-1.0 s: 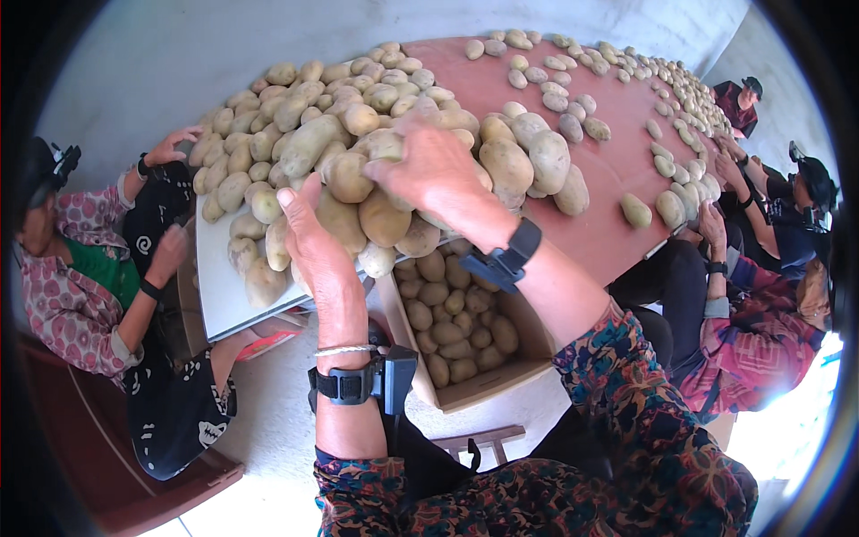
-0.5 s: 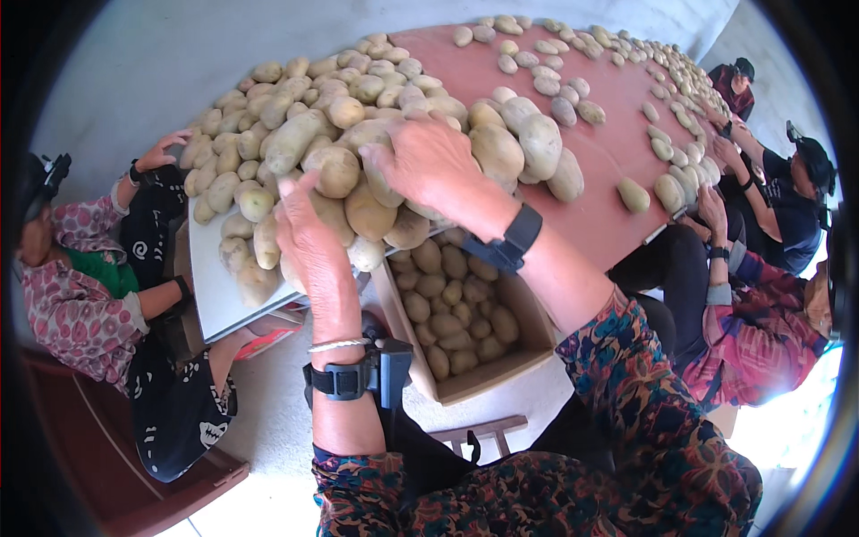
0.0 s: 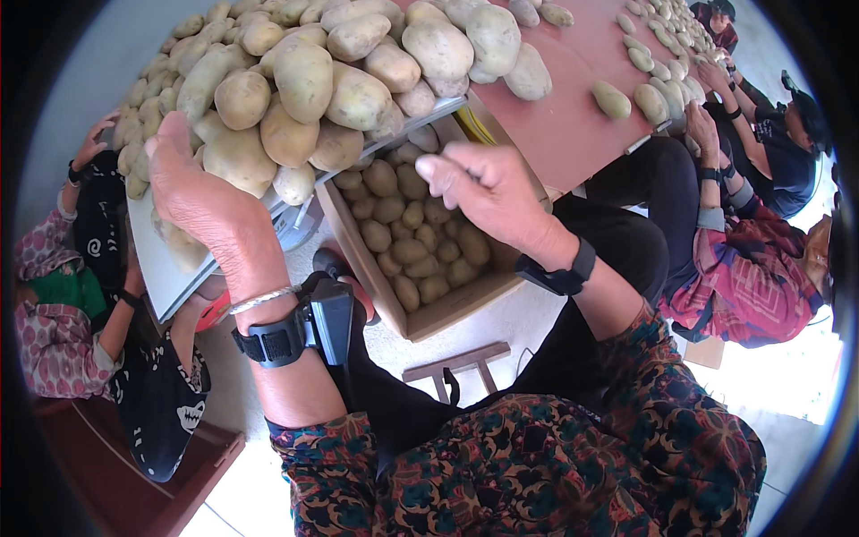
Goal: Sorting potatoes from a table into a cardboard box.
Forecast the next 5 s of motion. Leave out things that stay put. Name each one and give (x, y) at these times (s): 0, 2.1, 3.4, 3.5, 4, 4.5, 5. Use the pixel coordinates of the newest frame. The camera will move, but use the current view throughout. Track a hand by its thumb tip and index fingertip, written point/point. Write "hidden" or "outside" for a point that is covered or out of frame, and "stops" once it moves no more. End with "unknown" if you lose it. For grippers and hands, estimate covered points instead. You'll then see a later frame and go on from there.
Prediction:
yellowish oval potato: hidden (415, 139) (350, 52) (374, 51) stops
left hand: (163, 140)/(174, 115) (160, 168)/(160, 143) (194, 140)/(183, 117) (245, 111)/(228, 84) (269, 85)/(247, 63) (214, 100)/(200, 82) (187, 100)/(182, 81)
right hand: (422, 175)/(441, 189) (411, 158)/(407, 112) (355, 71)/(389, 11) (381, 33)/outside unknown

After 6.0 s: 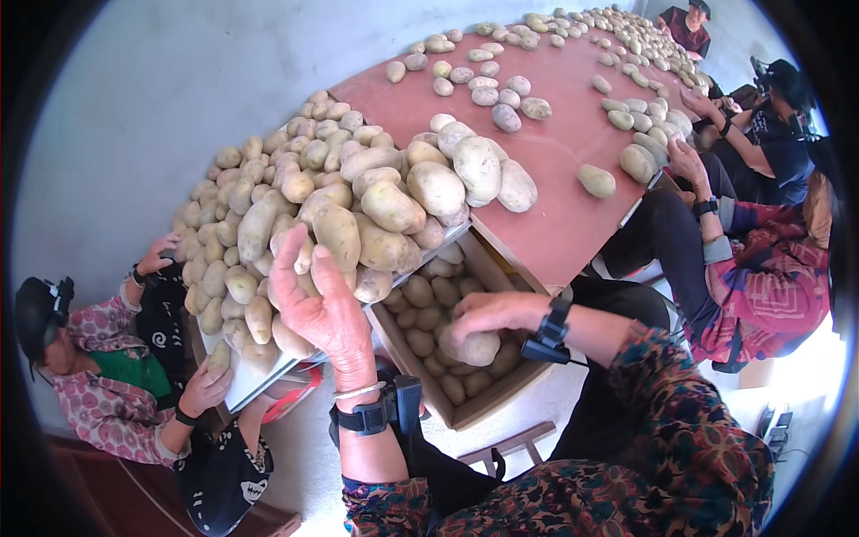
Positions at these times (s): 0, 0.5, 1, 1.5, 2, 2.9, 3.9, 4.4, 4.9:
large oblong tan potato: (470, 345) (451, 284) (457, 260) (447, 236) (416, 243) (418, 188) (390, 181) (384, 178) (405, 177)
left hand: (319, 252)/(296, 233) (385, 237)/(353, 198) (382, 218)/(376, 178) (383, 208)/(375, 181) (373, 185)/(365, 171) (342, 178)/(340, 158) (314, 163)/(300, 153) (324, 172)/(316, 155) (437, 245)/(427, 222)
right hand: (454, 338)/(459, 339) (458, 249)/(441, 275) (478, 221)/(459, 238) (473, 202)/(460, 221) (432, 235)/(434, 226) (397, 201)/(412, 161) (413, 204)/(419, 178) (422, 201)/(425, 170) (478, 156)/(478, 136)

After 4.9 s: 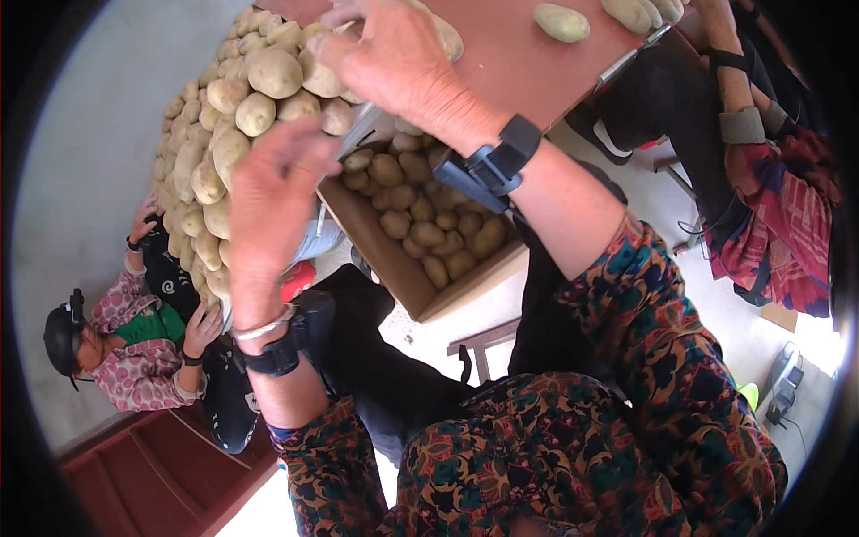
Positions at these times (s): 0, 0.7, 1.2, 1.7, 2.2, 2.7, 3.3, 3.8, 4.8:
pale greenish potato: hidden hidden hidden hidden (422, 194) (386, 183) outside (322, 36) (306, 26)
brownish oval potato: hidden hidden hidden hidden (426, 220) (381, 204) (407, 203) (397, 212) (353, 146)
left hand: (311, 147)/(308, 121) (358, 215)/(360, 189) (362, 242)/(362, 225) (354, 240)/(354, 235) (345, 237)/(350, 202) (379, 238)/(366, 190) (387, 242)/(375, 208) (391, 235)/(377, 203) (319, 167)/(331, 134)
right hand: (321, 35)/(334, 10) (436, 233)/(443, 215) (428, 242)/(434, 225) (436, 248)/(434, 231) (408, 217)/(412, 201) (371, 219)/(360, 180) (280, 11)/outside (295, 42)/(318, 12) (260, 25)/(288, 2)

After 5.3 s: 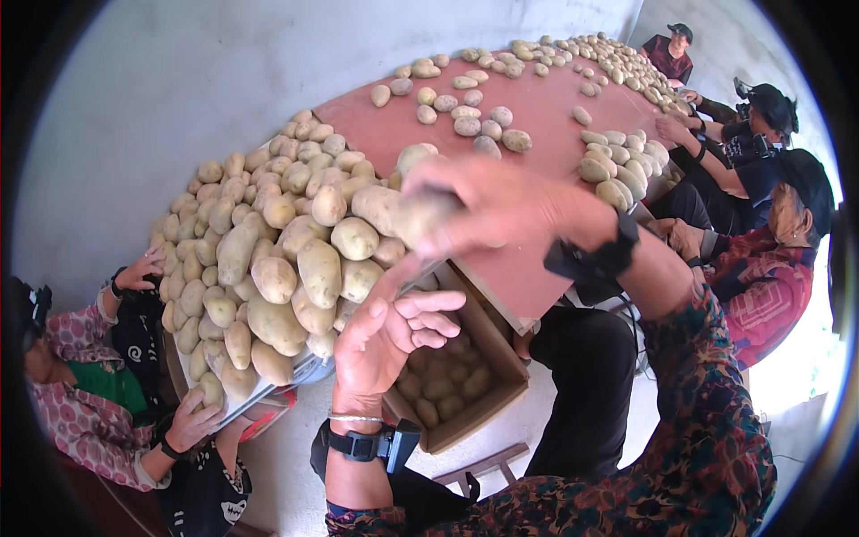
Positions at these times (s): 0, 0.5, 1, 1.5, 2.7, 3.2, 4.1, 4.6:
brownish oval potato: (427, 216) (389, 138) (387, 163) (376, 165) stops
left hand: (386, 306)/(426, 261) (472, 334)/(487, 300) (468, 330)/(482, 298) (430, 322)/(432, 305) (371, 351)/(374, 331) (379, 352)/(377, 331) (402, 343)/(400, 322) (384, 349)/(383, 330)
right hand: (422, 246)/(411, 205) (365, 132)/(384, 137) (390, 153)/(386, 150) (381, 93)/(391, 98) (405, 369)/(409, 365) (390, 381)/(384, 360) (413, 275)/(416, 264) (418, 327)/(424, 310)

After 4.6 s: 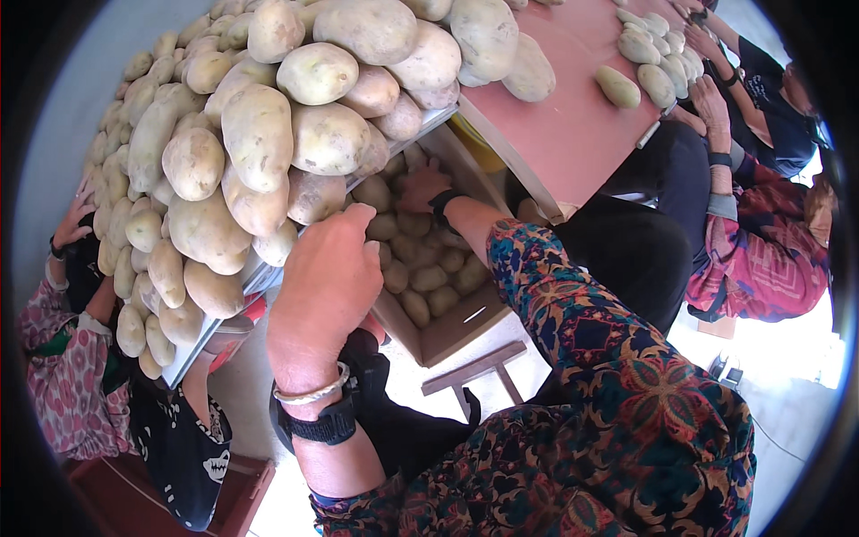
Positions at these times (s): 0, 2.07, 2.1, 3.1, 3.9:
pair of pale potatoes: hidden (453, 250) (456, 236) outside outside
left hand: (377, 241)/(375, 212) (376, 244)/(375, 230) (377, 243)/(377, 231) (409, 232)/(409, 211) (402, 236)/(402, 215)
right hand: (410, 202)/(417, 181) (444, 277)/(413, 242) (446, 265)/(410, 228) outside outside

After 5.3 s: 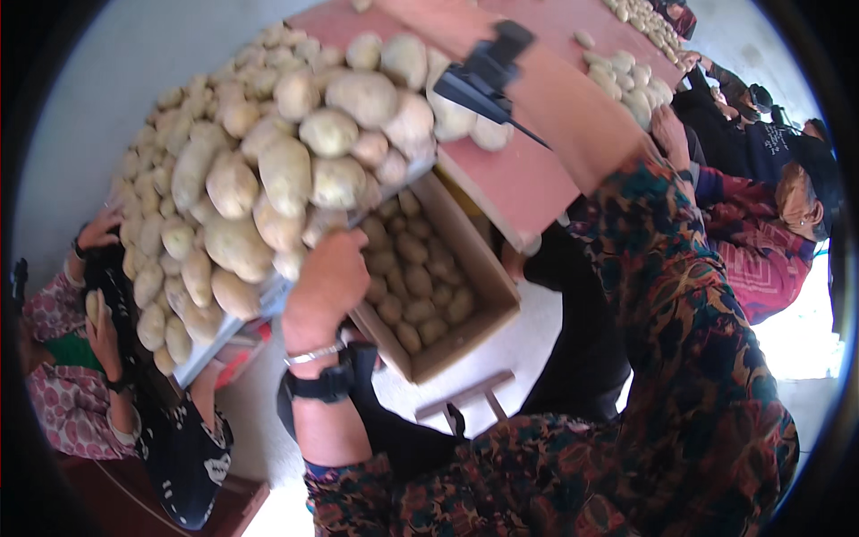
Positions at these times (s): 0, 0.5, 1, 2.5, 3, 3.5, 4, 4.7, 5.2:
large pale speckled potato: hidden hidden hidden (454, 204) outside (408, 19) (390, 45) stops
plump brown potato: hidden hidden hidden (458, 280) (478, 240) (478, 220) (468, 190) (446, 169) (353, 14)
left hand: (352, 262)/(361, 249) (349, 260)/(354, 242) (361, 259)/(366, 244) (454, 322)/(460, 265) (500, 289)/(491, 232) (491, 255)/(488, 215) (479, 210)/(484, 198) (426, 192)/(468, 166) (476, 228)/(504, 200)
right hand: outside (437, 268)/(446, 258) (412, 274)/(413, 264) (467, 301)/(456, 258) (508, 38)/(477, 30) (400, 12)/(398, 12) (393, 39)/(407, 43) (479, 178)/(412, 143) (356, 18)/(345, 12)

